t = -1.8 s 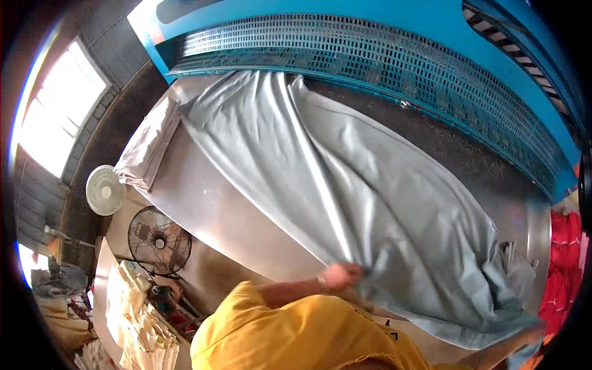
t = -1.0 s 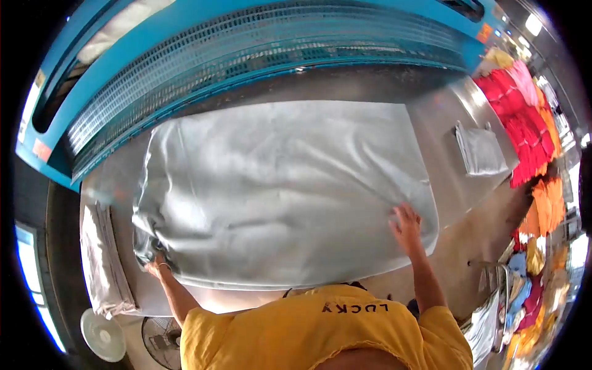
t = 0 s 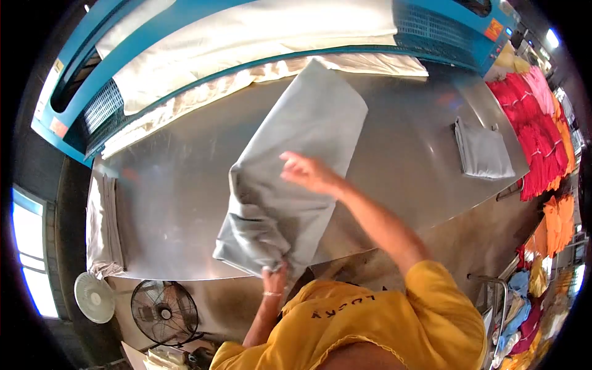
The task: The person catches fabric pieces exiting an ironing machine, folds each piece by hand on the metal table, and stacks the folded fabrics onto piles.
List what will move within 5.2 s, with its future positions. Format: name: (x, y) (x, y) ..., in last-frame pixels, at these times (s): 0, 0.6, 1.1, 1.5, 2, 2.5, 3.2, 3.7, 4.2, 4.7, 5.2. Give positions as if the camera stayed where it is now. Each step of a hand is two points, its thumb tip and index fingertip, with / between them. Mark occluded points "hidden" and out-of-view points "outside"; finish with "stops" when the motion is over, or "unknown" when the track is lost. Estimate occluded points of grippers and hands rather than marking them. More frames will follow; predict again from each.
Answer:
pale blue-grey satin cloth: (291, 171) (318, 179) (500, 113) (500, 124) (500, 130) stops
ivory satin cloth: (250, 51) (250, 51) (250, 51) (250, 51) (392, 52) (395, 104) (300, 125) (306, 141) (289, 194) (212, 323) outside
left hand: (276, 263)/(275, 258) (274, 171)/(266, 168) (499, 73)/(492, 65) (471, 89)/(474, 81) (388, 89)/(386, 85) (382, 161)/(382, 153) (220, 138)/(211, 139) (266, 161)/(263, 159) (312, 235)/(306, 233) (227, 326)/(227, 319) outside
right hand: (289, 169)/(289, 152) (384, 160)/(383, 161) (543, 163)/(541, 163) (522, 169)/(521, 171) (459, 120)/(450, 121) (494, 146)/(497, 142) (375, 162)/(373, 149) (424, 183)/(425, 179) (336, 115)/(328, 107) (246, 214)/(243, 206) (127, 355)/(125, 352)

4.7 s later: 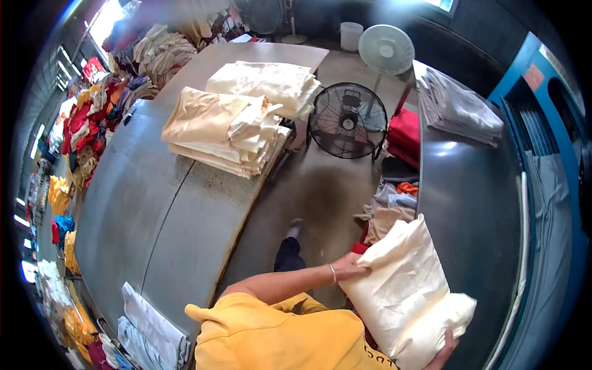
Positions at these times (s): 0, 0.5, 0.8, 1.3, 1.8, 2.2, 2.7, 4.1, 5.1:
ivory satin cloth: (407, 291) (274, 50) (255, 73) (260, 87) (272, 88) (270, 101) stops
cream cloth: hidden hidden hidden hidden hidden (512, 307) (512, 307) (449, 314) (465, 324)
left hand: (371, 270)/(372, 266) (237, 59)/(239, 58) (221, 73)/(215, 73) (218, 82)/(215, 84) (256, 75)/(259, 67) (446, 213)/(451, 215) (507, 293)/(509, 295) (448, 358)/(461, 350) (428, 339)/(429, 333)
right hand: (445, 324)/(448, 319) (341, 66)/(343, 65) (297, 80)/(300, 84) (279, 109)/(287, 99) (299, 110)/(305, 108) (456, 282)/(459, 281) (458, 357)/(460, 359) outside (482, 336)/(485, 329)

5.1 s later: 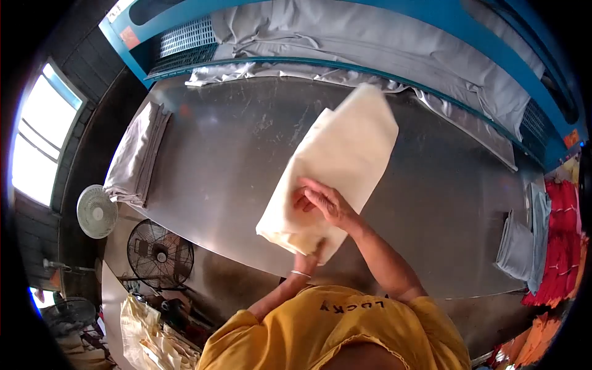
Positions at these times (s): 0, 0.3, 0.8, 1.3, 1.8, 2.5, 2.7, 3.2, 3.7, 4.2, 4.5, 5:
cream cloth: (331, 171) (313, 187) (207, 159) (197, 162) (187, 165) stops
silver satin cloth: (370, 51) (370, 51) (370, 51) (425, 77) (417, 106) (408, 189) (418, 194) (419, 183) (471, 251) (461, 252) (441, 254) outside
left hand: (322, 248)/(319, 241) (271, 224)/(269, 222) (223, 142)/(222, 139) (343, 87)/(348, 81) (311, 178)/(317, 173) (372, 248)/(382, 240) (441, 267)/(451, 251) (268, 148)/(247, 144) (397, 250)/(412, 230) (379, 268)/(375, 264) (301, 231)/(299, 226) (436, 352)/(434, 346)
right hand: (319, 191)/(313, 181) (374, 177)/(373, 179) (241, 128)/(244, 132) (408, 187)/(415, 184) (425, 189)/(427, 188) (527, 283)/(528, 286) (507, 246)/(513, 244) (442, 274)/(450, 267) (470, 294)/(470, 287) (459, 251)/(449, 238) (421, 235)/(416, 231) outside

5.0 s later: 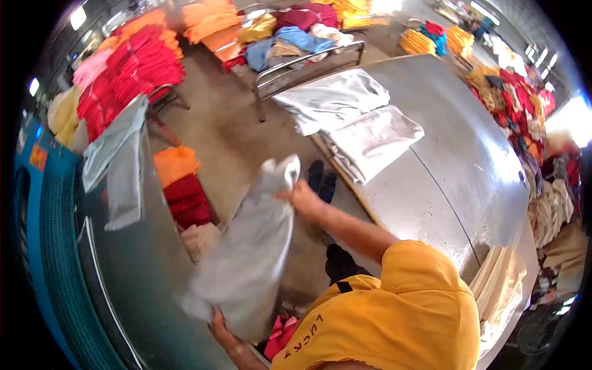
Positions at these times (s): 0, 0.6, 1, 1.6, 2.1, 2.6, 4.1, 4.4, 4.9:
silver satin cloth: (248, 254) (334, 93) (329, 97) stops
silver satin cloth: (97, 291) (97, 291) (97, 291) outside outside (154, 339) (152, 347) outside (200, 324)
left hand: (216, 308)/(218, 297) (300, 119)/(290, 114) (198, 239)/(193, 236) outside outside (199, 330)/(192, 326) (216, 309)/(198, 323) outside outside
right hand: (279, 203)/(273, 192) (370, 96)/(372, 98) (242, 211)/(238, 211) (161, 318)/(156, 319) (131, 303)/(134, 306) (121, 126)/(121, 114) (140, 297)/(139, 294) (162, 327)/(167, 323) (209, 293)/(209, 290)

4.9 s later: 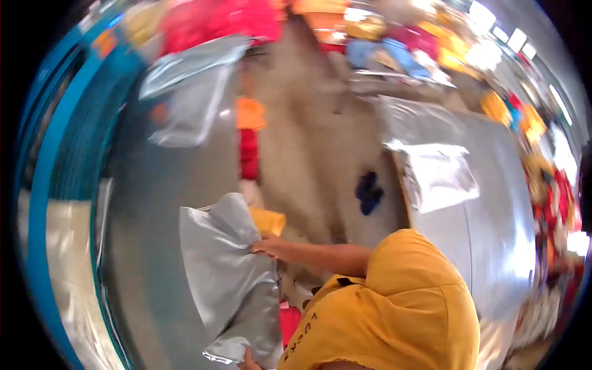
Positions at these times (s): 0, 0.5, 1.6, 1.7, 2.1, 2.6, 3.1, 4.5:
silver satin cloth: (231, 277) (439, 91) (368, 108) hidden hidden hidden hidden hidden
grey cloth: (99, 235) (99, 235) (99, 235) (99, 235) (107, 288) (141, 313) (162, 249) (155, 289)
left hand: (245, 349)/(235, 343) (386, 112)/(380, 108) (144, 220)/(143, 220) (125, 249)/(120, 247) (108, 302)/(106, 306) (187, 342)/(178, 338) (194, 258)/(182, 254) (209, 303)/(210, 300)
right hand: (253, 249)/(252, 247) (462, 106)/(459, 107) (339, 163)/(336, 161) (305, 168)/(302, 163) (205, 177)/(205, 171) (119, 241)/(123, 247) (163, 98)/(162, 88) (139, 247)/(139, 239)

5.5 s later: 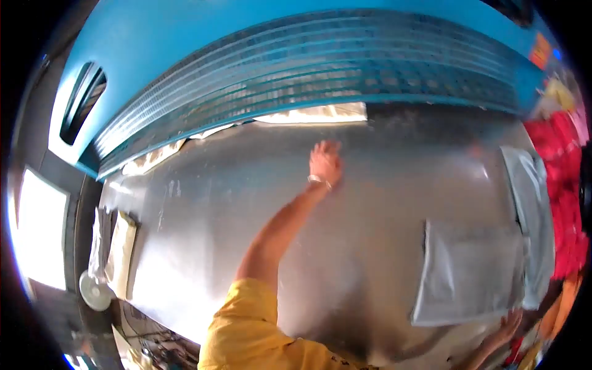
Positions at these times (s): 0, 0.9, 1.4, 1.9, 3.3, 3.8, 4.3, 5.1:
cream cloth with frayed edge: (259, 118) (300, 239) (267, 242) (256, 251) (130, 252) (122, 244) stops
peach satin cloth: (147, 162) (147, 162) (147, 162) (147, 162) (147, 162) (147, 162) (174, 176) (198, 245)
left hand: (341, 161)/(342, 147) (311, 317)/(314, 303) (176, 244)/(175, 241) (247, 313)/(247, 299) (118, 270)/(106, 258) (147, 185)/(146, 177) (161, 219)/(162, 212) (174, 290)/(174, 284)
right hand: (512, 312)/(517, 306) (514, 294)/(529, 292) (295, 303)/(297, 292) (279, 292)/(283, 281) (123, 223)/(129, 219) (206, 221)/(208, 215) (208, 220)/(210, 215) (416, 313)/(428, 304)

